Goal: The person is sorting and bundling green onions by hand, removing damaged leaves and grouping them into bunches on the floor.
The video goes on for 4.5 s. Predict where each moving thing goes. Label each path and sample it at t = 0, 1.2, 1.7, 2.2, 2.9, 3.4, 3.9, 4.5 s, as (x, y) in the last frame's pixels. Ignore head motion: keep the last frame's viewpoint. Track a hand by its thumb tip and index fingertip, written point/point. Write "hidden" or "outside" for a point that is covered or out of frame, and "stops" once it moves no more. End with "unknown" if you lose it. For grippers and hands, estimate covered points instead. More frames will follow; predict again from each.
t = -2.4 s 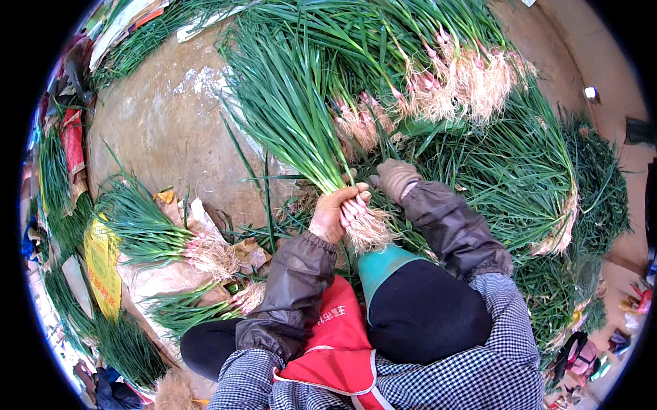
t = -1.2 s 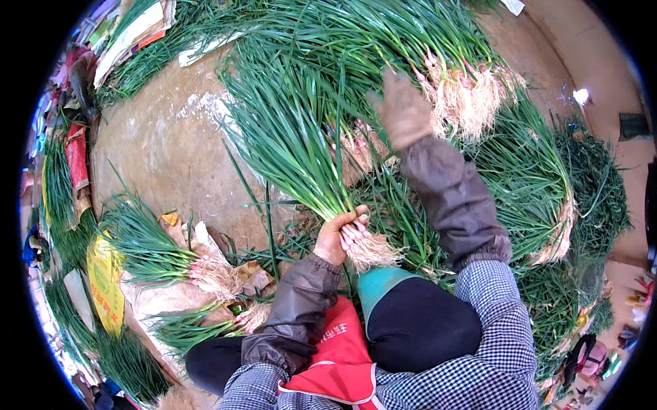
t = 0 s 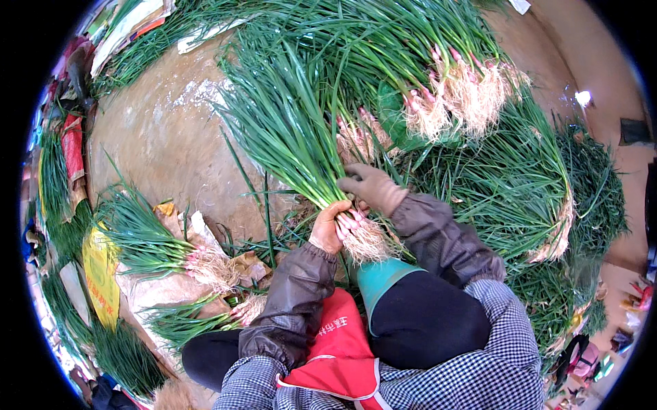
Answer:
large bunch of green onions: (303, 159) (306, 160) (303, 153) (302, 164) (269, 158) (290, 168) (304, 164) (291, 165)
left hand: (342, 204)/(356, 205) (341, 209)/(348, 199) (340, 202)/(349, 186) (345, 205)/(354, 194) (304, 191)/(308, 177) (336, 202)/(351, 193) (338, 206)/(352, 204) (330, 203)/(344, 190)
right hand: (348, 178)/(347, 173) (357, 178)/(360, 181) (419, 108)/(424, 102) (352, 169)/(351, 175) (420, 97)/(425, 91) (376, 199)/(373, 192) (369, 181)/(372, 180) (386, 145)/(393, 140)

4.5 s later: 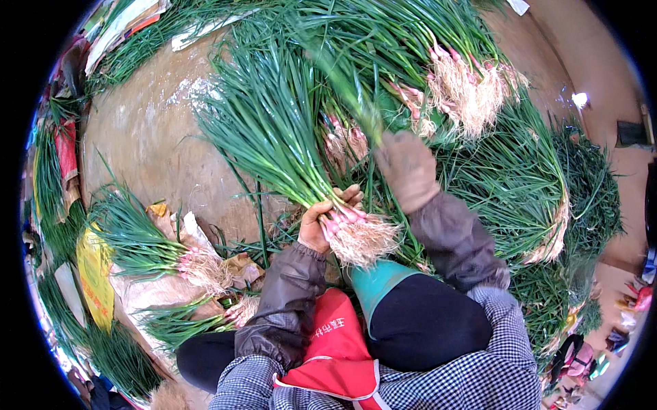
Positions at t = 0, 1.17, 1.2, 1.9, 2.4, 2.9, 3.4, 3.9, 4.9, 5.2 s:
left hand: (329, 204)/(343, 191) (345, 212)/(355, 206) (346, 213)/(356, 208) (328, 207)/(343, 190) (337, 207)/(356, 210) (339, 205)/(357, 196) (323, 208)/(343, 197) (328, 204)/(349, 184) (325, 203)/(346, 189) (332, 205)/(352, 203)
right hand: (387, 146)/(394, 141) (348, 170)/(355, 168) (350, 171)/(357, 168) (373, 163)/(380, 161) (343, 177)/(351, 175) (411, 115)/(415, 113) (358, 189)/(353, 184) (377, 150)/(386, 148) (366, 206)/(360, 196) (344, 180)/(357, 169)

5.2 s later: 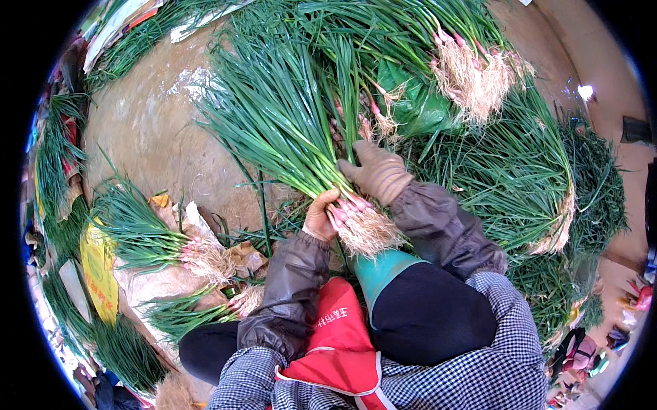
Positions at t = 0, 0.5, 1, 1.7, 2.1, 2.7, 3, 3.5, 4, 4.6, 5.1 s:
large bunch of green onions: (294, 152) (311, 160) (303, 158) (265, 153) (291, 146) (288, 151) (293, 152) (291, 154) (272, 165) (289, 160) (297, 162)
left hand: (333, 192)/(353, 190) (352, 198)/(366, 199) (322, 206)/(346, 189) (269, 199)/(287, 178) (311, 189)/(338, 167) (322, 188)/(345, 175) (324, 191)/(347, 184) (324, 195)/(346, 176) (275, 206)/(294, 174) (322, 199)/(343, 186) (329, 204)/(346, 195)
right hand: (345, 166)/(358, 155) (383, 176)/(388, 182) (364, 158)/(374, 157) (512, 165)/(516, 157) (382, 103)/(386, 88) (364, 175)/(361, 160) (341, 166)/(351, 148) (418, 184)/(420, 180) (361, 148)/(370, 143) (375, 214)/(367, 206) (359, 179)/(365, 184)

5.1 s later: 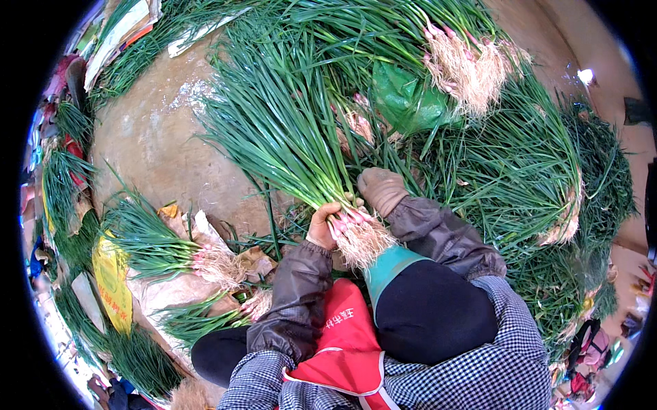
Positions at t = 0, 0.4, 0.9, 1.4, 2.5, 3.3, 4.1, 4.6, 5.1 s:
large bunch of green onions: (301, 166) (299, 163) (295, 172) (304, 171) (280, 139) (301, 158) (308, 162) (308, 164) (238, 127)
left hand: (334, 205)/(350, 195) (339, 203)/(357, 198) (310, 212)/(332, 194) (322, 210)/(349, 189) (301, 169)/(321, 147) (327, 195)/(352, 182) (353, 194)/(366, 201) (349, 196)/(369, 203) (225, 150)/(255, 124)
right hand: (363, 179)/(370, 184) (355, 171)/(366, 171) (360, 191)/(364, 189) (368, 155)/(373, 156) (427, 42)/(441, 40) (353, 162)/(350, 161) (390, 151)/(400, 152) (385, 151)/(376, 148) (370, 274)/(311, 221)

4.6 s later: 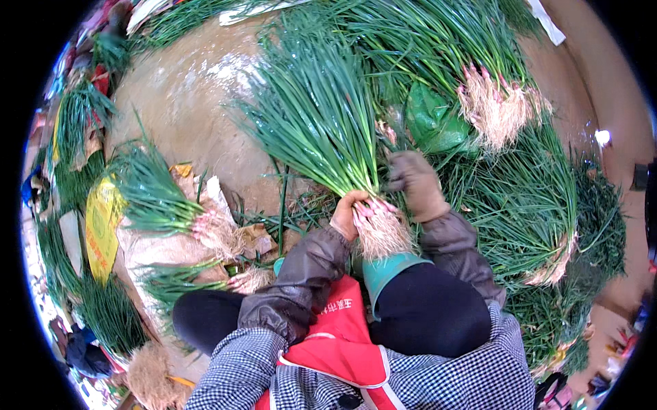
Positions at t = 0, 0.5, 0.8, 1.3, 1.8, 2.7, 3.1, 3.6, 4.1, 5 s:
large bunch of green onions: (334, 154) (294, 98) (68, 231) (168, 340) (217, 318) (166, 307) stops
small bunch of green onions: hidden hidden hidden hidden hidden hidden hidden (456, 58) (441, 71) (384, 137)
loose clump of green onions: hidden hidden hidden hidden hidden (475, 34) (450, 54) (445, 67) stops
left hand: (364, 193)/(380, 203) (289, 109)/(325, 95) (46, 260)/(58, 265) (183, 329)/(185, 321) (237, 323)/(242, 313) (424, 169)/(428, 162) (396, 165)/(402, 162) (383, 166)/(390, 164) (390, 160)/(398, 157) (392, 168)/(399, 177)
right hand: (407, 158)/(400, 154) (399, 238)/(367, 177) (503, 308)/(483, 283) (457, 148)/(446, 144) (440, 176)/(440, 166) (468, 82)/(493, 74) (443, 123)/(454, 97) (463, 85)/(470, 89) (451, 114)/(456, 108) (403, 158)/(411, 154)

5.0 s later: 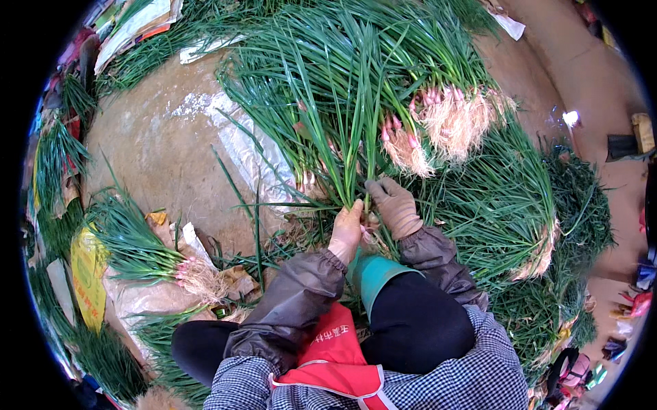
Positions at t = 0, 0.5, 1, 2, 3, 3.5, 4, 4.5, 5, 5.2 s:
small bunch of green onions: (347, 169) (349, 174) (364, 177) (351, 181) (300, 155) (330, 170) (332, 174) (314, 156) (311, 160) (297, 179)
left hand: (359, 199)/(367, 206) (356, 207)/(361, 216) (372, 211)/(388, 215) (350, 212)/(369, 228) (322, 178)/(341, 178) (355, 202)/(371, 211) (362, 205)/(372, 217) (346, 203)/(356, 208) (337, 190)/(352, 187) (329, 210)/(346, 214)
right hand: (367, 188)/(376, 182) (366, 184)/(372, 174) (400, 194)/(400, 187) (368, 195)/(373, 193) (413, 140)/(418, 136) (364, 179)/(364, 182) (368, 193)/(372, 193) (403, 159)/(410, 156) (361, 221)/(367, 203) (342, 215)/(348, 215)

